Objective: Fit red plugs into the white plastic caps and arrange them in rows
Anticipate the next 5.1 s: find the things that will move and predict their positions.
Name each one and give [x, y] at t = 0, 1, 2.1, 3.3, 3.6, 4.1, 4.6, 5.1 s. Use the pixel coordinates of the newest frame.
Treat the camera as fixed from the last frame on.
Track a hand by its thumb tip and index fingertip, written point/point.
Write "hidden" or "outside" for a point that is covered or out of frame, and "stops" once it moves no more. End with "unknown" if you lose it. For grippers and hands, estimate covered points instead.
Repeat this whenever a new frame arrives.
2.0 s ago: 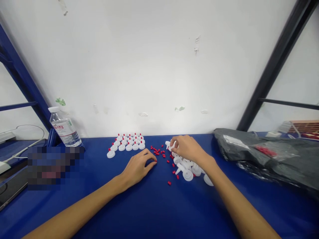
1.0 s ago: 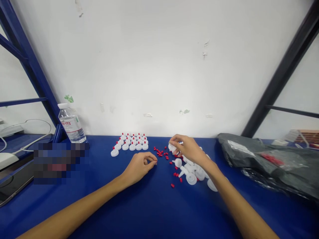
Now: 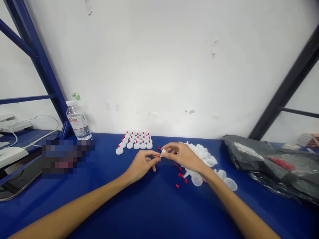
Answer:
white plastic nozzle cap: [163, 153] [136, 152] [128, 150] stops
small red plug: [160, 155] hidden [127, 145] stops
white plastic nozzle cap: hidden hidden [182, 160] [170, 155] [166, 154] [164, 154] [162, 152] [140, 153]
small red plug: hidden hidden [164, 153] [160, 156] [159, 154] [159, 152] [159, 146] [146, 145]
left hand: [162, 158]/[163, 158] [130, 150]/[133, 153] [162, 159]/[167, 153] [159, 156]/[161, 158] [161, 152]/[160, 153] [160, 151]/[160, 152] [158, 148]/[158, 146] [142, 149]/[145, 149]
right hand: [163, 154]/[162, 151] [173, 139]/[170, 141] [182, 163]/[182, 157] [169, 158]/[169, 154] [164, 157]/[164, 154] [162, 156]/[161, 153] [162, 148]/[157, 147] [171, 137]/[168, 140]

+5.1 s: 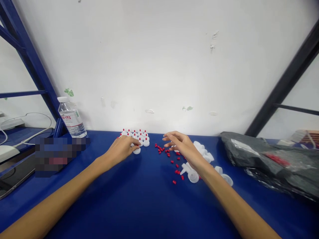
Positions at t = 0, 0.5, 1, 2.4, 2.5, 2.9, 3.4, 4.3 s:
small red plug: [142, 143] [134, 143] stops
white plastic nozzle cap: hidden hidden [177, 149] [167, 152] [165, 152] [164, 155] [164, 154] [143, 150]
small red plug: hidden hidden hidden [157, 150] [156, 150] [158, 153] [158, 153] [143, 145]
left hand: [138, 146]/[141, 146] [134, 144]/[137, 142] [155, 155]/[159, 150] [156, 150]/[158, 151] [157, 150]/[158, 150] [160, 153]/[161, 153] [159, 152]/[161, 153] [143, 147]/[147, 145]
right hand: [168, 134]/[164, 137] [175, 139]/[173, 141] [177, 145]/[176, 147] [161, 152]/[166, 149] [160, 154]/[164, 149] [156, 160]/[161, 152] [154, 158]/[162, 151] [162, 139]/[165, 134]

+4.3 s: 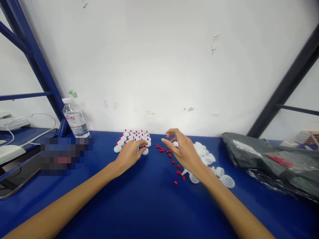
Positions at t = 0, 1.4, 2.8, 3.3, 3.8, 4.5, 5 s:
white plastic nozzle cap: [175, 144] [175, 145] [164, 149] [163, 150] [157, 148] [152, 151] [149, 146]
small red plug: hidden hidden [158, 151] [157, 152] [152, 145] [150, 143] [149, 142]
left hand: [145, 147]/[148, 145] [159, 158]/[160, 158] [159, 152]/[160, 147] [157, 152]/[159, 156] [154, 146]/[154, 147] [154, 152]/[155, 150] [159, 160]/[159, 157]
right hand: [164, 140]/[167, 135] [174, 146]/[169, 140] [160, 156]/[164, 148] [160, 157]/[164, 149] [163, 142]/[162, 141] [167, 139]/[163, 142] [166, 140]/[163, 144]

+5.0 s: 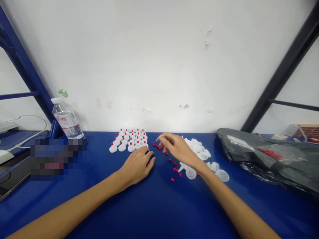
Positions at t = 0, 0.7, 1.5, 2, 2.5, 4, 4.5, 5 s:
white plastic nozzle cap: hidden [181, 141] [174, 139] [160, 148] [158, 151] [109, 157] stops
small red plug: hidden hidden [158, 148] [153, 152] [152, 154] hidden hidden [109, 150]
left hand: [155, 159]/[155, 155] [156, 159]/[159, 158] [158, 151]/[159, 152] [153, 154]/[156, 152] [153, 155]/[155, 152] [108, 152]/[111, 153] [128, 141]/[123, 144] [155, 147]/[155, 140]
right hand: [161, 138]/[158, 142] [180, 141]/[180, 140] [174, 139]/[176, 140] [159, 155]/[156, 145] [157, 159]/[156, 149] [163, 139]/[158, 143] [177, 134]/[176, 136] [175, 139]/[173, 140]

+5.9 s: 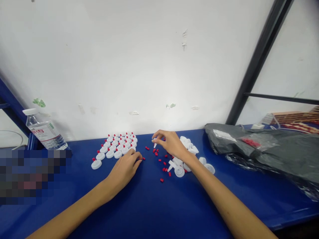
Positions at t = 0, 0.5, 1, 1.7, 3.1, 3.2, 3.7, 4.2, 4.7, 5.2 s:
white plastic nozzle cap: [156, 141] [146, 149] [143, 149] [142, 150] [107, 162] stops
small red plug: [141, 158] [140, 153] [138, 151] [137, 151] hidden hidden [103, 157] stops
white plastic nozzle cap: hidden hidden hidden hidden hidden hidden [170, 142] [167, 139] [143, 147] [141, 149]
small red plug: [144, 159] [144, 159] [144, 159] [144, 159] [144, 159] [144, 159] [140, 172] [140, 160] [133, 151] [133, 151]
left hand: [140, 160]/[142, 161] [142, 154]/[142, 152] [141, 152]/[139, 152] [138, 152]/[138, 152] [115, 152]/[114, 155] [126, 154]/[126, 155] [144, 170]/[144, 172] [143, 160]/[146, 161] [140, 152]/[141, 150] [137, 151]/[139, 148]
right hand: [153, 140]/[153, 139] [144, 146]/[143, 143] [141, 147]/[142, 147] [141, 145]/[141, 149] [155, 143]/[154, 146] [159, 140]/[159, 142] [167, 142]/[170, 142] [165, 135]/[168, 137] [144, 145]/[142, 143] [142, 150]/[140, 145]

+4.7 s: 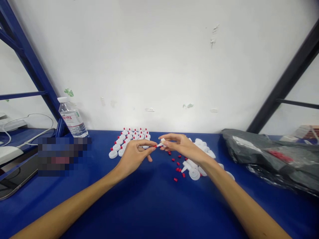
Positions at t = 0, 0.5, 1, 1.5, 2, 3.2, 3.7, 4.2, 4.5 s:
white plastic nozzle cap: [162, 143] [161, 145] [158, 144] [148, 152] [133, 154] [131, 152] [131, 152] hidden hidden
small red plug: [156, 146] [154, 145] [153, 142] [146, 145] hidden [130, 147] [130, 147] hidden hidden
white plastic nozzle cap: hidden hidden hidden hidden hidden [185, 141] [171, 139] [160, 145] [161, 145]
left hand: [157, 148]/[158, 146] [155, 146]/[156, 144] [155, 144]/[156, 143] [147, 150]/[148, 152] [131, 150]/[132, 153] [159, 147]/[160, 147] [160, 152]/[160, 153] [158, 148]/[157, 148] [155, 144]/[155, 145]
right hand: [164, 142]/[159, 139] [162, 147]/[158, 141] [161, 144]/[153, 139] [162, 138]/[157, 139] [168, 132]/[164, 137] [184, 143]/[185, 144] [169, 138]/[171, 137] [162, 145]/[158, 141] [162, 143]/[158, 141]

